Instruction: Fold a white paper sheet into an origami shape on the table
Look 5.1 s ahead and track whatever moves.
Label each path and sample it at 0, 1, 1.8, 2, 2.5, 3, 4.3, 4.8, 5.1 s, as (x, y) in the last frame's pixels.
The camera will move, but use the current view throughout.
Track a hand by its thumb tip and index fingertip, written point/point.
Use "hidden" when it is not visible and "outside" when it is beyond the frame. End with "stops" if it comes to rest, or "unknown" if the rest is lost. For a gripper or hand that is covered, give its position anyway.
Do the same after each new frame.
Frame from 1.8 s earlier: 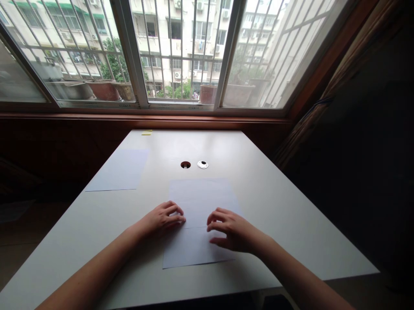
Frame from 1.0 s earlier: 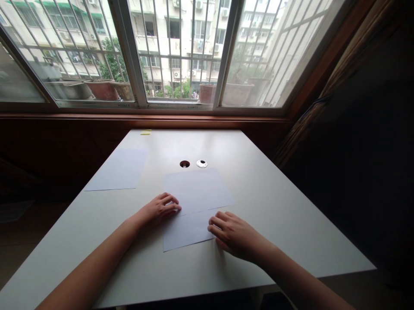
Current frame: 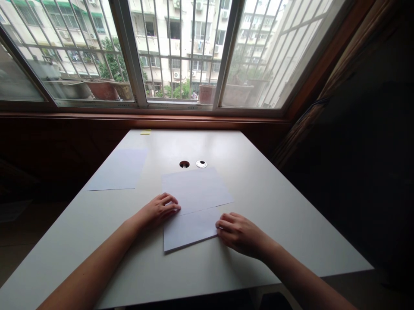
overlapping white paper sheets: (195, 207) (195, 206) (192, 198) (192, 198) (192, 198) (193, 200) (192, 206) (192, 200) (191, 199)
left hand: (175, 211)/(182, 210) (176, 211)/(182, 210) (173, 212)/(183, 210) (173, 212)/(182, 210) (169, 212)/(180, 212) (161, 224)/(176, 217) (169, 224)/(177, 223) (172, 219)/(173, 220) (172, 215)/(172, 219)
right hand: (223, 233)/(222, 236) (226, 233)/(216, 230) (214, 214)/(212, 211) (213, 206)/(212, 207) (212, 212)/(209, 212) (214, 215)/(209, 214) (212, 224)/(207, 218) (209, 216)/(209, 214) (209, 213)/(209, 211)

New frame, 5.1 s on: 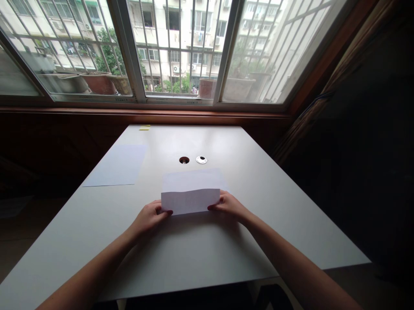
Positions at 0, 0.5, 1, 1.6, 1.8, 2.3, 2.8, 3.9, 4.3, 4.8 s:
left hand: (172, 210)/(172, 214) (171, 210)/(166, 191) (173, 213)/(179, 202) (174, 212)/(179, 203) (173, 212)/(179, 202) (173, 213)/(177, 202) (164, 195)/(168, 188) (167, 183)/(167, 175) (167, 182)/(169, 174) (167, 177)/(170, 172)
right hand: (209, 208)/(209, 207) (209, 207)/(210, 206) (208, 204)/(211, 185) (203, 215)/(192, 213) (201, 216)/(189, 211) (201, 214)/(190, 208) (202, 213)/(190, 208) (203, 217)/(192, 212) (202, 217)/(192, 212) (204, 214)/(196, 204)

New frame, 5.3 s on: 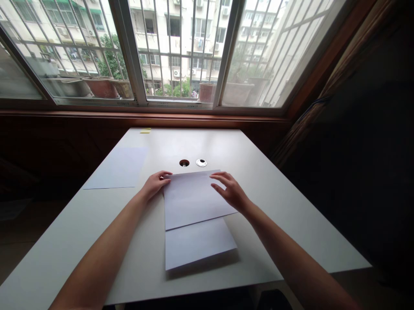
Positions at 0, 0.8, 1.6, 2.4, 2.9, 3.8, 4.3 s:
left hand: (171, 180)/(172, 175) (171, 175)/(169, 169) (182, 228)/(185, 205) (180, 227)/(185, 209) (183, 229)/(187, 207) (180, 226)/(184, 208) (180, 226)/(184, 208)
right hand: (214, 185)/(210, 178) (194, 174)/(191, 173) (198, 175)/(195, 174) (217, 180)/(215, 172) (225, 193)/(223, 183) (221, 191)/(218, 181) (220, 190)/(218, 181)

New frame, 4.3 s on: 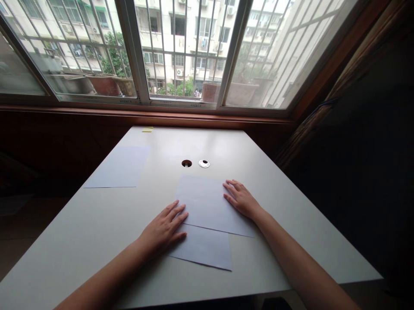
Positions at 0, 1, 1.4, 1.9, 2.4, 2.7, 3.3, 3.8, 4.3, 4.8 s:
overlapping white paper sheets: (206, 220) (206, 220) (205, 218) (204, 217) (197, 217) (194, 219) (192, 219) stops
right hand: (226, 195)/(224, 185) (203, 189)/(205, 176) (200, 188)/(205, 177) (201, 176)/(201, 176) (196, 176)/(196, 175) (195, 178)/(194, 176) (209, 179)/(210, 179) (212, 180)/(210, 177) stops

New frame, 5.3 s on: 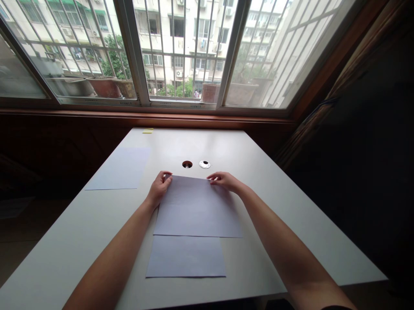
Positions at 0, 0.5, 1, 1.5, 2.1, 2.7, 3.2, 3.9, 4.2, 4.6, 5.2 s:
overlapping white paper sheets: (191, 224) (192, 224) (192, 224) (192, 224) (190, 224) (189, 219) (189, 215) (189, 211) (189, 209) (189, 203) (191, 202)
left hand: (173, 177)/(173, 175) (173, 178)/(173, 175) (174, 179)/(173, 175) (174, 179)/(173, 175) (172, 176)/(171, 169) (176, 179)/(176, 173) (176, 182)/(179, 176) (177, 186)/(181, 179) (179, 188)/(181, 184) (176, 185)/(177, 181) (175, 184)/(175, 181)
right hand: (211, 184)/(208, 179) (211, 184)/(208, 179) (212, 183)/(209, 179) (209, 183)/(207, 179) (203, 181)/(202, 181) (203, 179)/(203, 179) (205, 176)/(204, 176) (207, 173)/(206, 173) (207, 172)/(207, 173) (207, 174)/(203, 168) (193, 246)/(184, 213)

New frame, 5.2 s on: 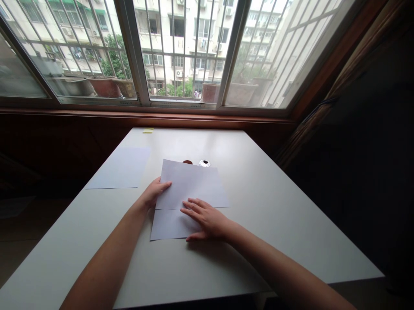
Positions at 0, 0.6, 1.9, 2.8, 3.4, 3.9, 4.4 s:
overlapping white paper sheets: (188, 200) (189, 202) (192, 205) (193, 210) (193, 203) stops
left hand: (173, 182)/(173, 179) (166, 197)/(162, 182) (160, 210)/(168, 207) (161, 225)/(174, 225) (167, 226)/(170, 228) (169, 220)/(170, 221) (168, 219)/(163, 227)
right hand: (190, 241)/(182, 210) (190, 244)/(183, 210) (218, 221)/(203, 217) (219, 230)/(208, 225) (213, 226)/(207, 224) (209, 220)/(210, 221) (207, 218)/(212, 219)

